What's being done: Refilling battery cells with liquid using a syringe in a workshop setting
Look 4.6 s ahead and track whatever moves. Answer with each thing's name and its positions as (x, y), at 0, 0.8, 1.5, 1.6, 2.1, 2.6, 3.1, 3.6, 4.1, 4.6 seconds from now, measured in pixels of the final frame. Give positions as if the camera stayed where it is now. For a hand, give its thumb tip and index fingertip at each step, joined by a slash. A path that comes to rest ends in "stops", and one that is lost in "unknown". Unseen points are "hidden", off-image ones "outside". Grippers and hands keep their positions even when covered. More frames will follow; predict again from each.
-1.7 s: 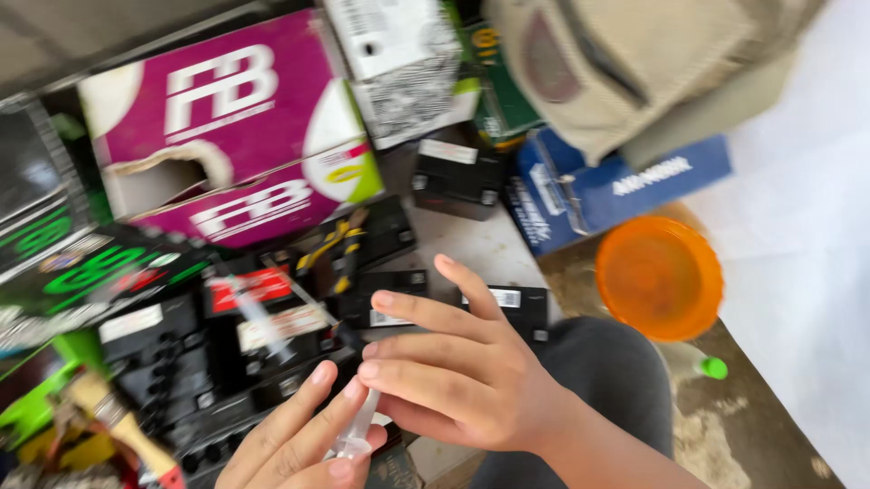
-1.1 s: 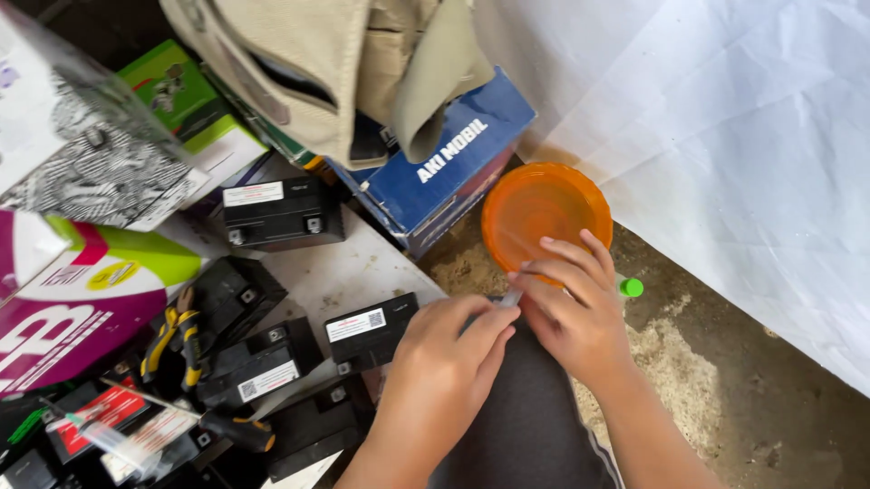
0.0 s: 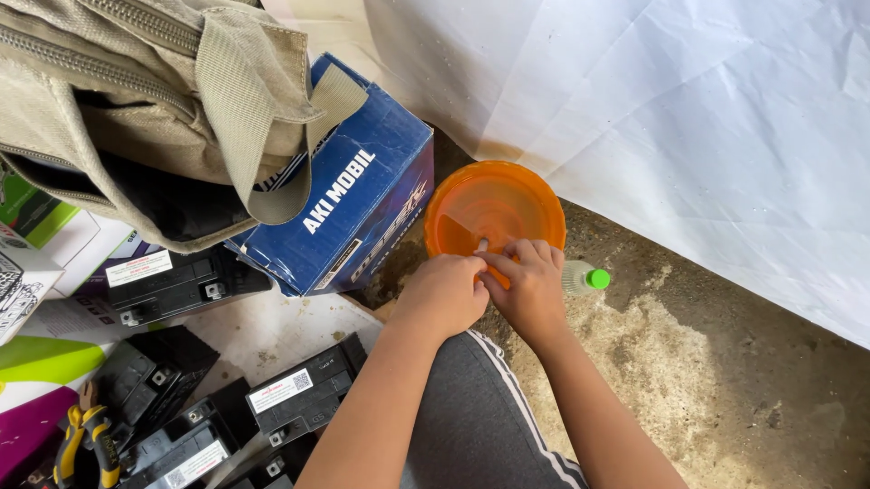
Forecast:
clear plastic syringe: (481, 250) (480, 257) (461, 280) (446, 291) outside outside outside outside outside outside
left hand: (479, 282)/(482, 264) (473, 291)/(460, 305) (447, 330)/(445, 286) (442, 372)/(425, 305) outside outside outside outside outside outside
right hand: (481, 269)/(481, 258) (476, 255)/(480, 245) (465, 274)/(465, 259) (445, 292)/(446, 275) outside outside outside outside outside outside

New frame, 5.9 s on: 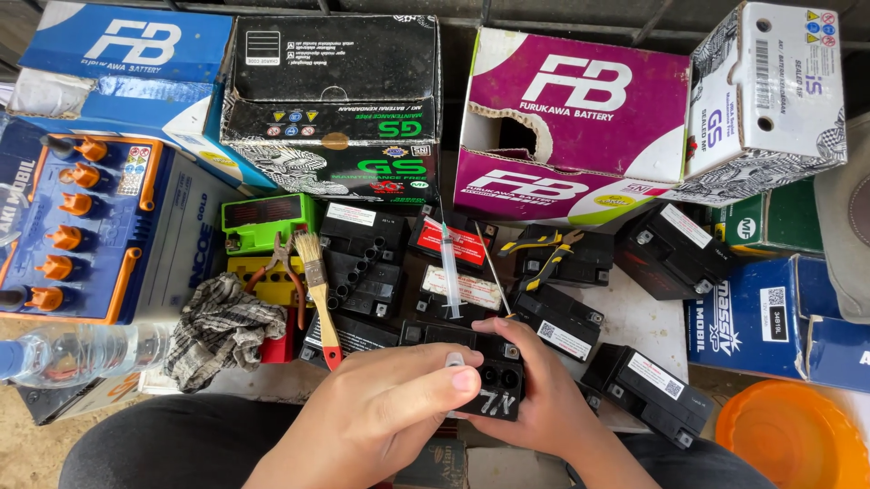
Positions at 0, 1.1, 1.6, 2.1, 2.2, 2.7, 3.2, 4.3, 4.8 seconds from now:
clear plastic syringe: (455, 363) (456, 360) (457, 366) (456, 365) (456, 365) (457, 364) (447, 365) (391, 361) (392, 359)
left hand: (454, 391)/(466, 373) (455, 386)/(471, 362) (450, 394)/(473, 377) (458, 390)/(472, 374) (459, 389)/(473, 376) (451, 392)/(477, 370) (451, 391)/(462, 371) (408, 376)/(359, 343) (406, 371)/(367, 339)
right hand: (466, 413)/(489, 322) (466, 415)/(490, 322) (465, 412)/(492, 321) (466, 412)/(491, 324) (465, 414)/(491, 324) (465, 414)/(489, 323) (465, 412)/(490, 324) (469, 416)/(492, 349) (466, 412)/(492, 344)

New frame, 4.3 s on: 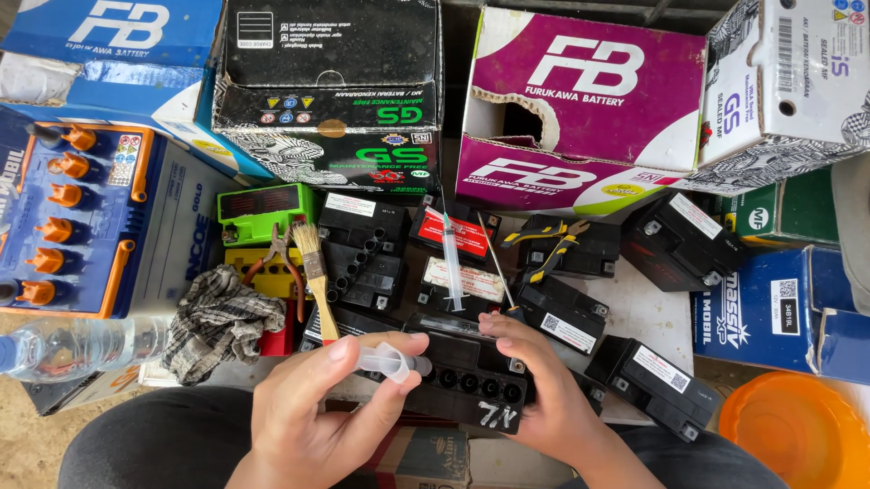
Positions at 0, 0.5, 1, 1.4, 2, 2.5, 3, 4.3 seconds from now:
clear plastic syringe: (389, 361) (390, 359) (388, 352) (457, 367) (474, 362) (477, 365) (483, 364) (489, 363)
left hand: (407, 376)/(354, 345) (405, 371)/(363, 340) (399, 360)/(369, 332) (458, 383)/(451, 353) (472, 392)/(490, 371) (477, 392)/(488, 374) (484, 390)/(493, 372) (498, 387)/(512, 370)
right hand: (471, 413)/(494, 345) (467, 409)/(494, 340) (462, 412)/(497, 328) stops

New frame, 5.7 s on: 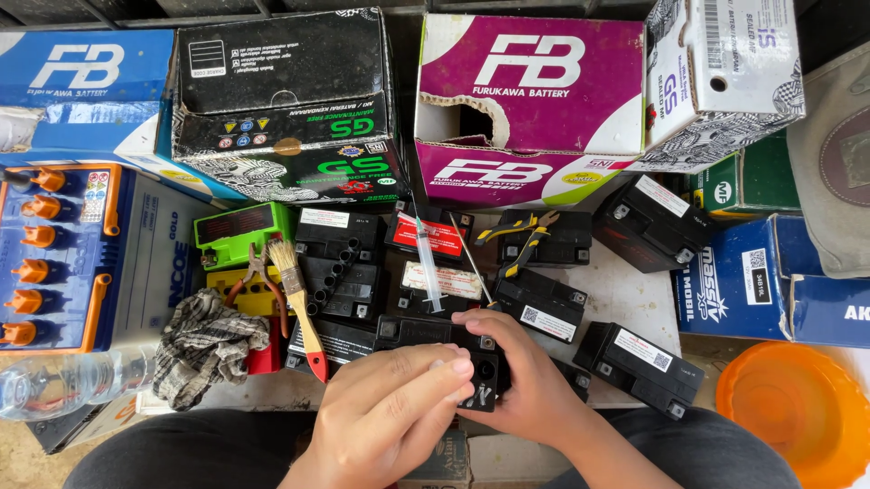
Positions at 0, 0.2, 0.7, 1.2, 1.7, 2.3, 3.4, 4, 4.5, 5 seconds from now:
clear plastic syringe: (439, 364) (437, 366) (435, 397) outside outside (818, 421) (823, 430) outside outside (602, 455)
left hand: (460, 386)/(461, 369) (448, 389)/(458, 366) (447, 423)/(455, 403) outside (852, 483)/outside (819, 454)/(798, 434) (833, 456)/(805, 455) outside outside (464, 450)/(481, 411)
right hand: (447, 402)/(468, 328) (446, 403)/(465, 328) (451, 419)/(481, 304) outside/(801, 475) (840, 479)/outside (784, 430)/(800, 421) (792, 422)/(804, 415) (845, 477)/(853, 460) outside/(666, 485) (514, 475)/(505, 399)

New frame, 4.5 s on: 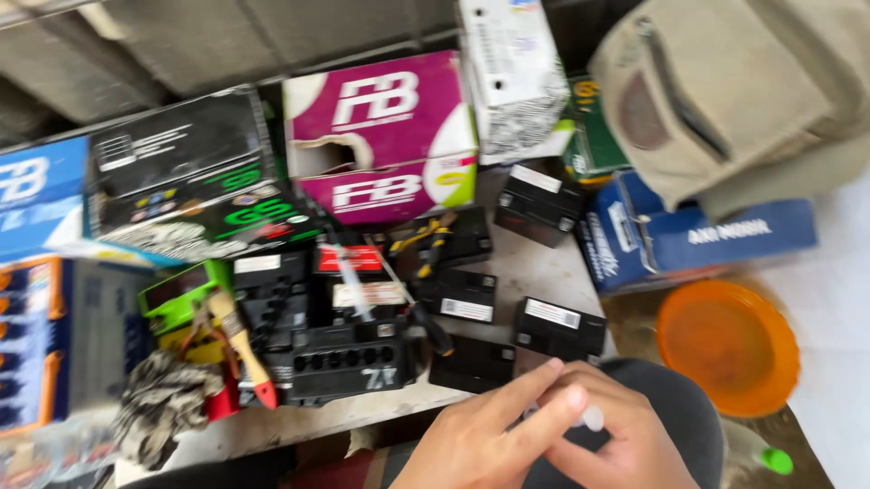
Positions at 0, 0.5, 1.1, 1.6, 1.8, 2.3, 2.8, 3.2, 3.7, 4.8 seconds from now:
clear plastic syringe: (585, 416) (453, 391) (290, 361) (294, 360) (294, 359) (293, 358) (297, 338) (310, 346) stops
left hand: (539, 444)/(572, 396) (335, 412)/(317, 367) (313, 367)/(273, 318) (310, 365)/(281, 321) (313, 368)/(310, 330) (310, 369)/(291, 329) (318, 370)/(283, 334) (326, 371)/(298, 349) (328, 371)/(296, 349) (330, 373)/(302, 355)
right hand: (533, 425)/(538, 413) (362, 416)/(367, 364) (371, 414)/(372, 314) (362, 406)/(365, 315) (363, 401)/(366, 319) (374, 403)/(372, 315) (367, 402)/(364, 312) (370, 398)/(366, 314) stops

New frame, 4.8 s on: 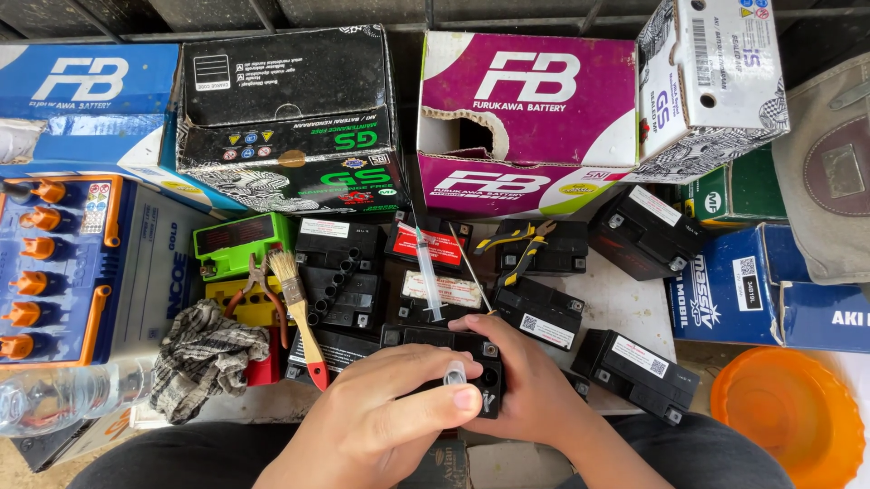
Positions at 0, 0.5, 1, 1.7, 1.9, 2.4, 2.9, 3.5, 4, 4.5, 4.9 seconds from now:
left hand: (457, 401)/(467, 393) (460, 403)/(468, 391) (457, 405)/(467, 391) (454, 397)/(467, 383) (448, 396)/(474, 376) (457, 400)/(467, 380) (454, 403)/(466, 388) (447, 396)/(473, 377) (447, 390)/(473, 376) (454, 399)/(468, 384) (454, 397)/(466, 379)

